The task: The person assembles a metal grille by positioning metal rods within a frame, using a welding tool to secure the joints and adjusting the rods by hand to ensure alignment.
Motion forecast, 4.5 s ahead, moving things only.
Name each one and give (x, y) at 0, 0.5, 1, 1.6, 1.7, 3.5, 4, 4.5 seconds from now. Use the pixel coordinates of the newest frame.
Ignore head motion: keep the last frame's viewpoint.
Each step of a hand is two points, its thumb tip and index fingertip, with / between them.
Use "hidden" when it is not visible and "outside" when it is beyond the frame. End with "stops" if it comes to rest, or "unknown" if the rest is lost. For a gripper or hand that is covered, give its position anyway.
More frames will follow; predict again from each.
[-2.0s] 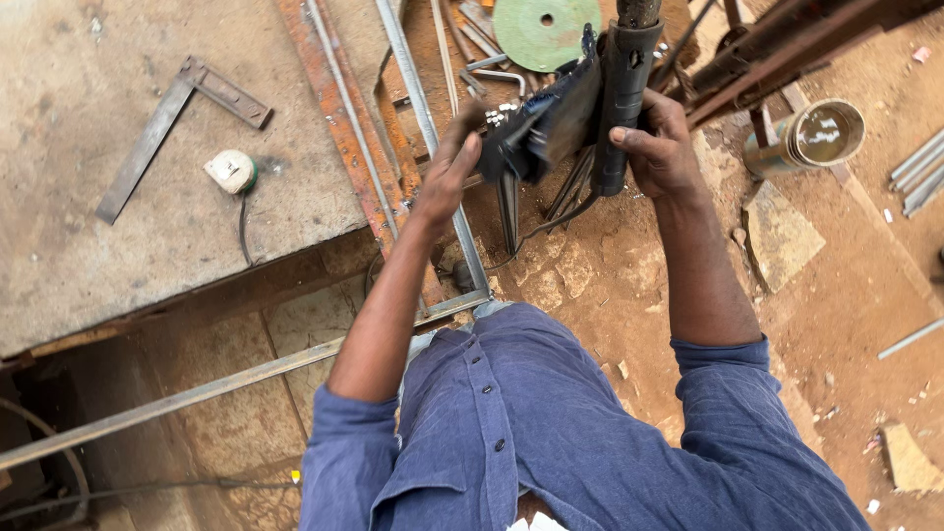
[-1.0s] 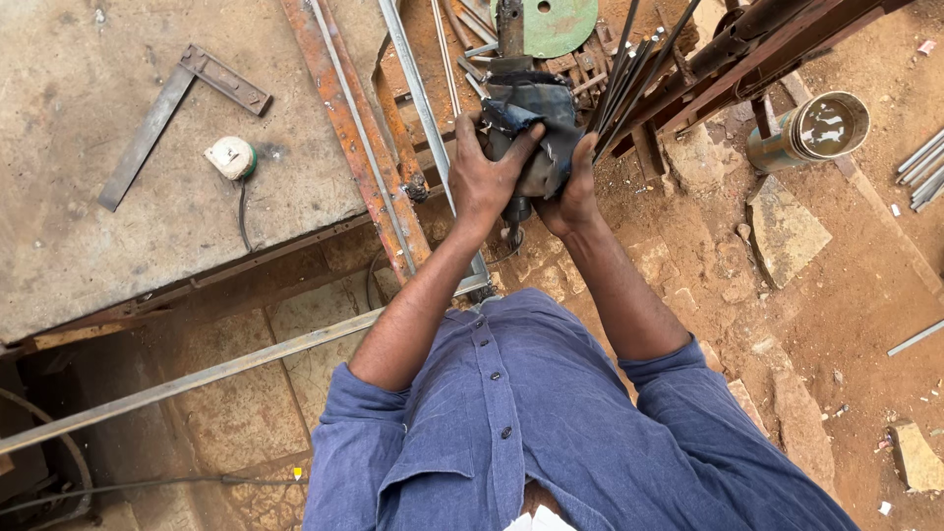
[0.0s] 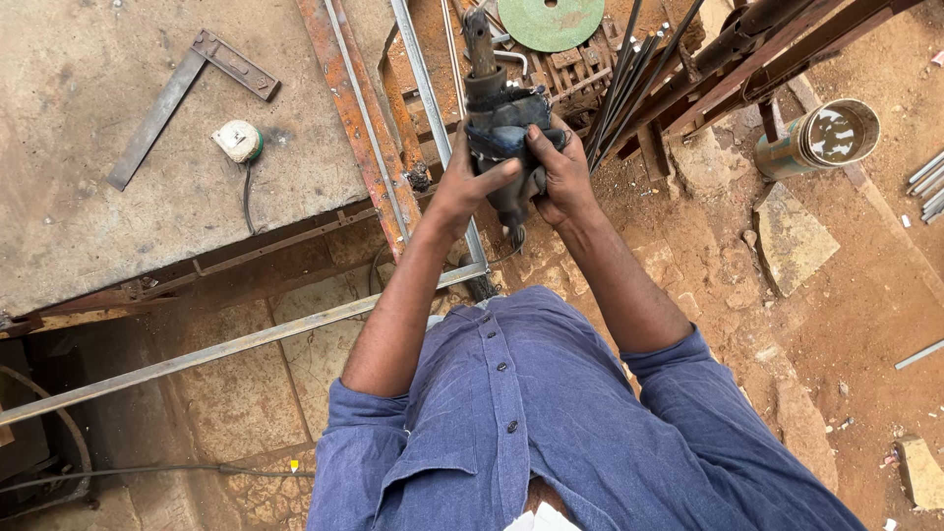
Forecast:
black welding electrode holder: (499, 125) (505, 138) (479, 142) (541, 193) (544, 195) hidden hidden hidden
black cloth wrap: (509, 140) (511, 152) (490, 167) (525, 215) (529, 216) hidden hidden hidden
dark welding cable: (376, 265) (376, 265) (376, 265) (376, 265) (376, 265) (481, 271) (314, 168) (335, 10)
left hand: (518, 170)/(475, 110) (516, 175)/(494, 145) (510, 183)/(469, 146) (537, 228)/(514, 198) (537, 240)/(522, 199) (465, 319)/(461, 317) (344, 233)/(361, 254) (363, 108)/(345, 112)
right hand: (534, 127)/(526, 119) (535, 134)/(533, 124) (542, 171)/(575, 125) (538, 231)/(522, 205) (544, 227)/(521, 200) unknown

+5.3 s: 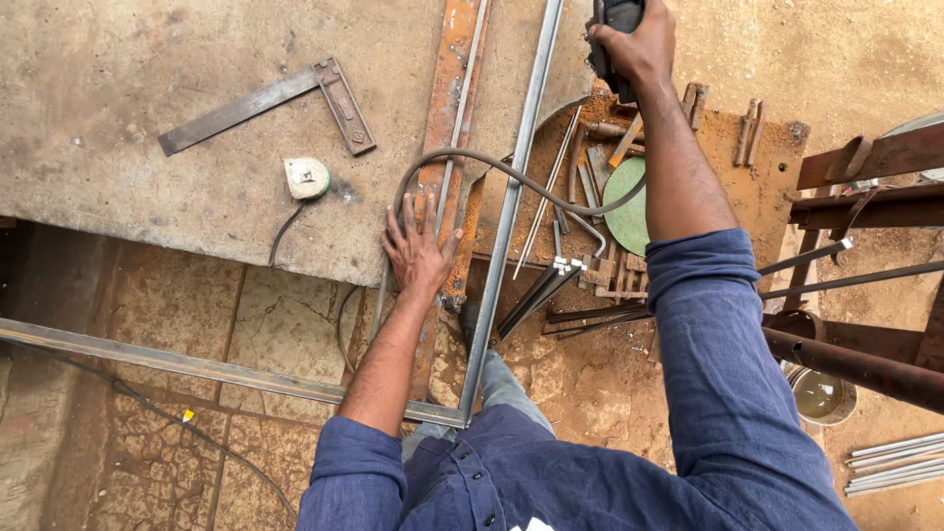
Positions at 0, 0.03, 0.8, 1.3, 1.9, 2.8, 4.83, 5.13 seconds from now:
dark welding cable: (435, 155) (435, 155) (433, 156) (431, 155) (431, 155) (433, 154) (439, 156) (376, 224)
left hand: (461, 235)/(427, 197) (461, 235)/(427, 197) (459, 234)/(430, 198) (457, 232)/(429, 196) (458, 231)/(429, 195) (458, 232)/(430, 196) (382, 218)/(377, 207) (325, 282)/(320, 277)

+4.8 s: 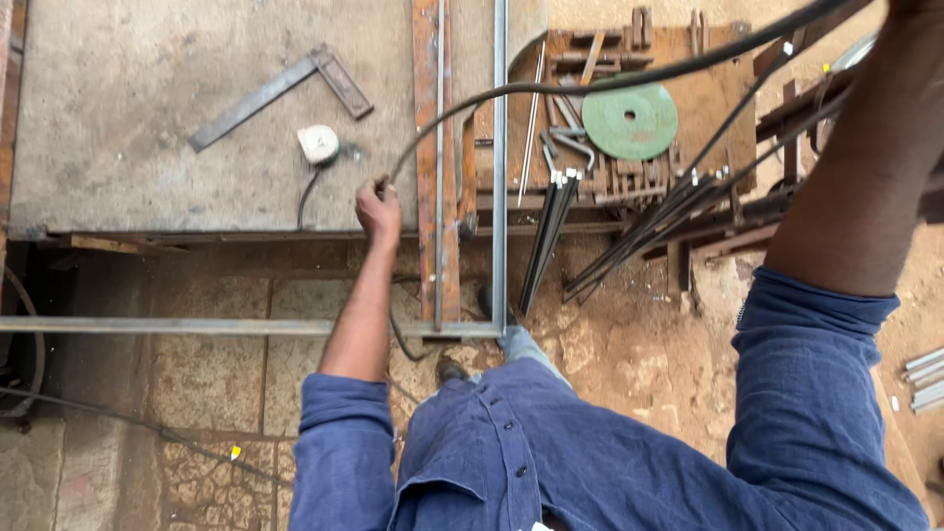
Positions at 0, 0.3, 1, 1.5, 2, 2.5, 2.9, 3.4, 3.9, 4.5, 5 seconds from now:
black welding electrode holder: hidden hidden (587, 386) (565, 388) (568, 380) (570, 379) (570, 374) (568, 370) (611, 363) (624, 266) (434, 211)
black cloth wrap: hidden hidden (591, 406) (570, 405) (573, 397) (574, 395) (574, 391) (573, 386) (605, 385) (618, 277) (438, 216)
dark welding cable: (435, 122) (387, 193) (443, 351) (455, 348) (459, 355) (459, 354) (460, 353) (459, 351) (460, 360) (367, 424) outside
left hand: (391, 189)/(384, 180) (350, 245)/(344, 243) (422, 366)/(397, 307) (423, 323)/(410, 286) (420, 324)/(409, 279) (423, 326)/(409, 279) (427, 324)/(411, 277) (428, 325)/(410, 276) (429, 333)/(410, 299) (302, 505)/(281, 508) outside

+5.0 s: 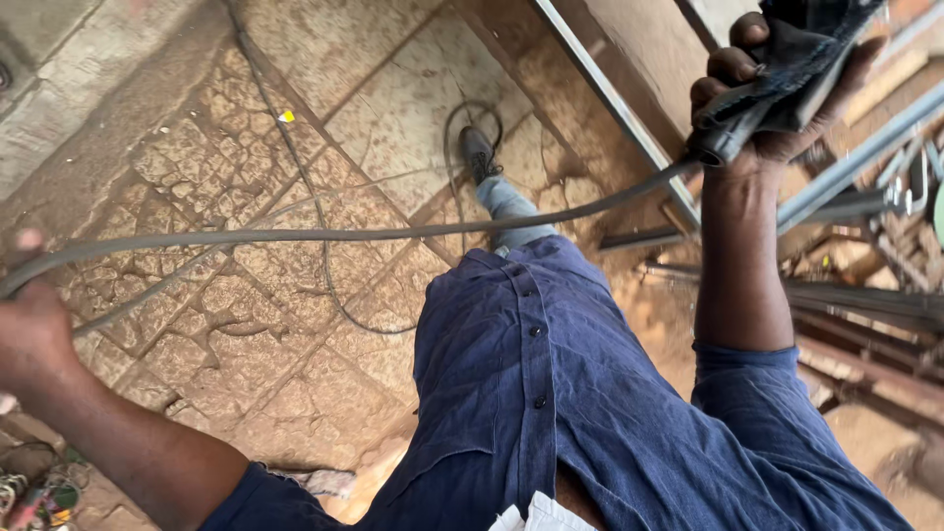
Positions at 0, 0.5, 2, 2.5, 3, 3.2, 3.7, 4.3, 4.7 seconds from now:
black welding electrode holder: (789, 62) hidden outside outside outside outside outside outside outside
black cloth wrap: (785, 71) hidden outside outside outside outside outside outside outside
dark welding cable: (265, 236) outside outside outside outside outside stops
left hand: (46, 253)/(36, 267) outside outside outside outside outside outside stops
right hand: (882, 58)/(779, 31) outside outside outside outside outside outside outside outside

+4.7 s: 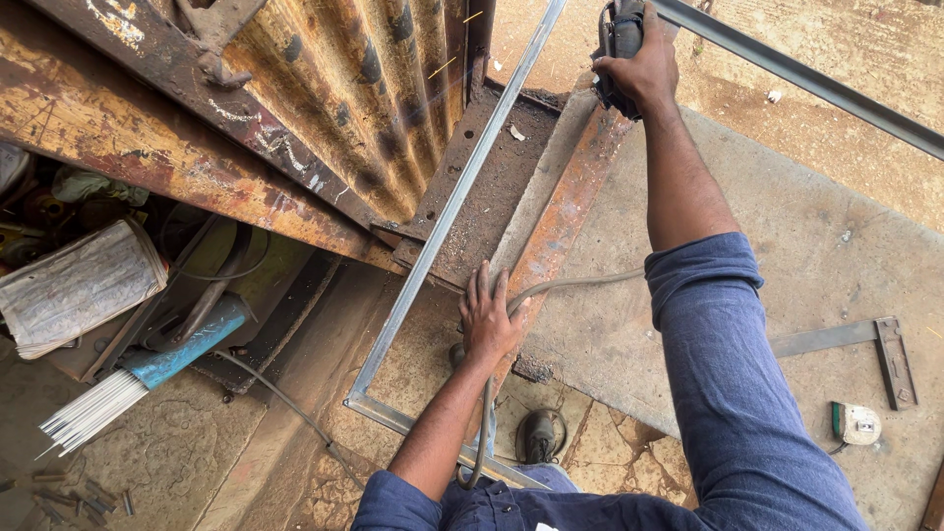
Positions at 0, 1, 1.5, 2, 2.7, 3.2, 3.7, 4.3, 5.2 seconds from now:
black welding electrode holder: (622, 40) (641, 42) (655, 211) (484, 317) (321, 399) (319, 389) stops
black cloth wrap: (619, 50) (635, 55) (642, 235) (491, 344) (343, 410) (338, 399) stops
dark welding cable: (537, 289) (536, 276) (515, 253) (448, 258) (518, 239) stops
left hand: (525, 305)/(500, 268) (522, 295)/(499, 264) (480, 305)/(465, 283) (393, 368)/(382, 361) (374, 359)/(352, 337) (382, 350)/(346, 333) stops
right hand: (597, 66)/(655, 4) (611, 62)/(666, 5) (623, 248)/(666, 179) (483, 379)/(494, 289) (362, 439)/(324, 372) (359, 430)/(317, 364) (356, 424)/(312, 361) stops

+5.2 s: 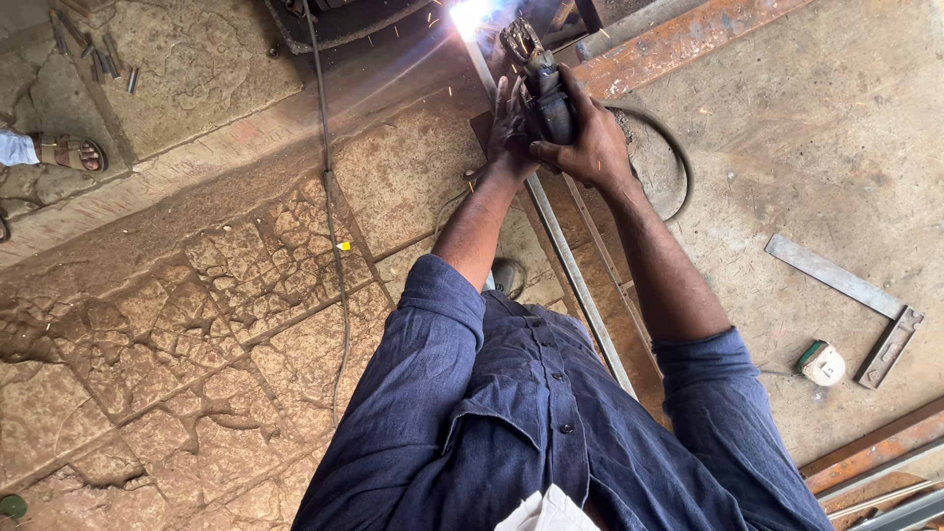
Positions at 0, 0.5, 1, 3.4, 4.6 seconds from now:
black welding electrode holder: (544, 86) (669, 111) (853, 351) hidden outside
black cloth wrap: (550, 109) (650, 136) (823, 355) hidden outside
dark welding cable: (680, 153) (581, 105) (676, 215) (481, 293) (481, 293)
left hand: (565, 121)/(555, 73) (556, 109)/(548, 83) (554, 127)/(550, 101) (534, 460)/(519, 445) (728, 264)/(744, 230)
right hand: (538, 153)/(567, 60) (640, 156)/(702, 82) (872, 394)/(849, 333) unknown

